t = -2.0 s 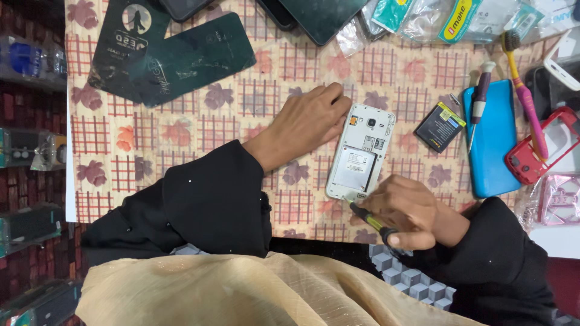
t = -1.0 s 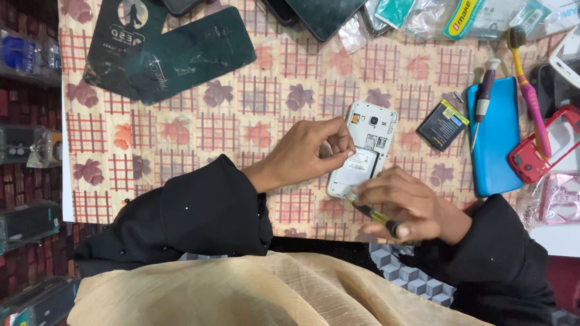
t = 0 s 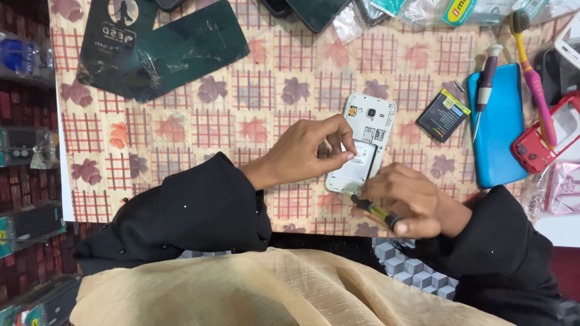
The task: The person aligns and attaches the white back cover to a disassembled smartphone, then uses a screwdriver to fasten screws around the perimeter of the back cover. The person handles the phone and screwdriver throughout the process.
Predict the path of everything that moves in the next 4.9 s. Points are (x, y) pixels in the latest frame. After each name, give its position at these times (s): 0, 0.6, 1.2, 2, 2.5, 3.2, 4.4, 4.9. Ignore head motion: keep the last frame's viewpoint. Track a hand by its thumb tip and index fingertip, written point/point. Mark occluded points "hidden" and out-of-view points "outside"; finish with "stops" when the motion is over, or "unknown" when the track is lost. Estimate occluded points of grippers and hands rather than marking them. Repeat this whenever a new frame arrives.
green and black screwdriver: (375, 211) (435, 193) (435, 195) (401, 197) (378, 201) (355, 213) (361, 203) (360, 190)
left hand: (349, 157)/(345, 146) (351, 162)/(350, 149) (350, 165)/(351, 151) (344, 135)/(343, 132) (336, 124)/(337, 123) (283, 59)/(292, 53) (279, 95)/(296, 91) (310, 112)/(307, 110)
right hand: (402, 221)/(371, 194) (503, 213)/(419, 178) (496, 219)/(414, 183) (463, 216)/(386, 194) (410, 210)/(358, 194) (375, 234)/(349, 201) (360, 204)/(333, 188) (353, 212)/(371, 190)

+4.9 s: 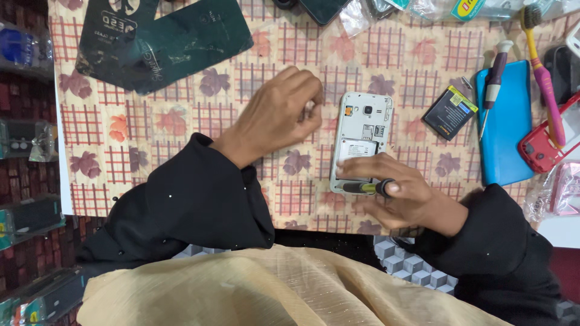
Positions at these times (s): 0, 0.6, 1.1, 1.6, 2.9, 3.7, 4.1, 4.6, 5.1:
green and black screwdriver: (365, 187) (439, 186) (435, 190) (439, 192) (385, 216) (382, 210) (379, 217) (377, 225) (381, 215)
left hand: (316, 107)/(312, 104) (347, 158)/(336, 137) (350, 161)/(342, 142) (351, 150)/(351, 134) (307, 93)/(309, 84) (295, 85)/(304, 76) (287, 78)/(298, 72) (305, 87)/(302, 81) (334, 137)/(325, 129)
right hand: (358, 210)/(377, 189) (410, 200)/(420, 169) (417, 208)/(422, 179) (416, 210)/(411, 183) (400, 233)/(372, 203) (390, 222)/(367, 189) (386, 233)/(364, 198) (391, 245)/(364, 209) (399, 239)/(371, 200)

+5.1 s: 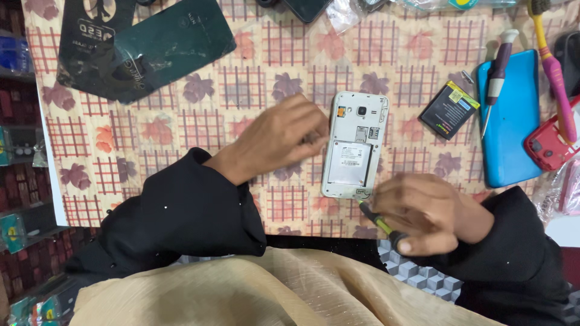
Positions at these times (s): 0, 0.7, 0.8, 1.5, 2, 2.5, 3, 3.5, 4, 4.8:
green and black screwdriver: (382, 224) (385, 221) (385, 229) (385, 224) (384, 219) (439, 214) (437, 218) (430, 222) (426, 226) (416, 215)
left hand: (332, 141)/(322, 133) (332, 172)/(333, 161) (334, 174)/(333, 164) (337, 177)/(341, 162) (339, 176)/(342, 164) (349, 194)/(354, 171) (348, 195)/(355, 174) (348, 193)/(355, 173) (346, 193)/(355, 173) (345, 163)/(351, 142)
right hand: (400, 249)/(370, 207) (409, 249)/(385, 219) (415, 263)/(393, 236) (406, 238)/(377, 202) (401, 232)/(373, 201) (408, 219)/(416, 199) (404, 219)/(410, 200) (404, 226)/(403, 208) (489, 255)/(406, 214) (413, 225)/(452, 217)

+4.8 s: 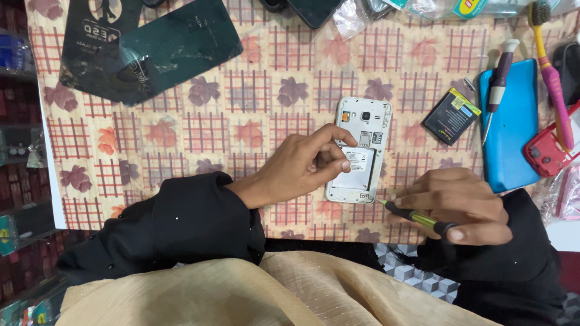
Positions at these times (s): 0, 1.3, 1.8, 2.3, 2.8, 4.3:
green and black screwdriver: (417, 217) (396, 222) (393, 220) (397, 205) (389, 216) (391, 214)
left hand: (345, 165)/(351, 144) (306, 113)/(307, 103) (242, 54)/(241, 47) (249, 54)/(245, 46) (245, 61)/(239, 52) (259, 30)/outside
right hand: (414, 227)/(452, 219) (425, 236)/(388, 202) (416, 237)/(385, 202) (418, 220)/(389, 201) (406, 227)/(380, 201) (386, 212)/(405, 217)

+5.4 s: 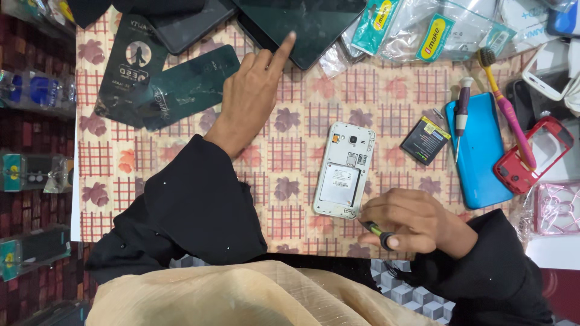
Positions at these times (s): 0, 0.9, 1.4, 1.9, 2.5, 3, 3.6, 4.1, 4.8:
green and black screwdriver: (377, 232) (374, 229) (381, 233) (383, 218) (436, 206) (428, 214) (424, 216) (428, 212) (426, 209)
left hand: (266, 76)/(293, 33) (269, 70)/(289, 27) (282, 73)/(289, 30) (325, 133)/(327, 124) (350, 199)/(365, 176) (352, 207)/(369, 181) (353, 211)/(371, 183) (353, 206)/(367, 164) (332, 198)/(345, 195)
right hand: (377, 244)/(378, 230) (387, 240)/(358, 213) (390, 244)/(365, 213) (373, 227)/(385, 209) (499, 199)/(411, 194) (487, 214)/(409, 205) (480, 221)/(409, 212) (484, 217)/(408, 206) (489, 216)/(412, 202)

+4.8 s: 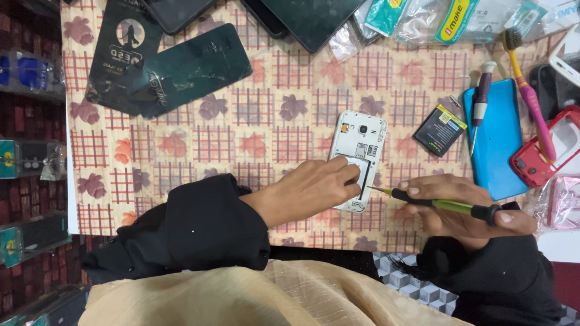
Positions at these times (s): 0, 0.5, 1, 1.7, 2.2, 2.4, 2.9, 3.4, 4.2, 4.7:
green and black screwdriver: (437, 203) (473, 205) (458, 212) (453, 218) (449, 217) (445, 217) (439, 192) (422, 178) (412, 176) (419, 177)
left hand: (338, 187)/(351, 185) (365, 188)/(362, 181) (367, 186)/(365, 182) (365, 189)/(364, 184) (366, 188)/(364, 184) (367, 187)/(365, 182) (362, 169)/(365, 157) (359, 167)/(362, 156) (254, 115)/(259, 109) (249, 121)/(243, 113)
right hand: (505, 215)/(421, 193) (461, 225)/(469, 176) (511, 222)/(438, 202) (440, 239)/(456, 210) (487, 234)/(430, 208) (507, 245)/(423, 215) (421, 200)/(411, 174) (405, 179)/(447, 177) (394, 183)/(430, 177) (394, 183)/(451, 177)

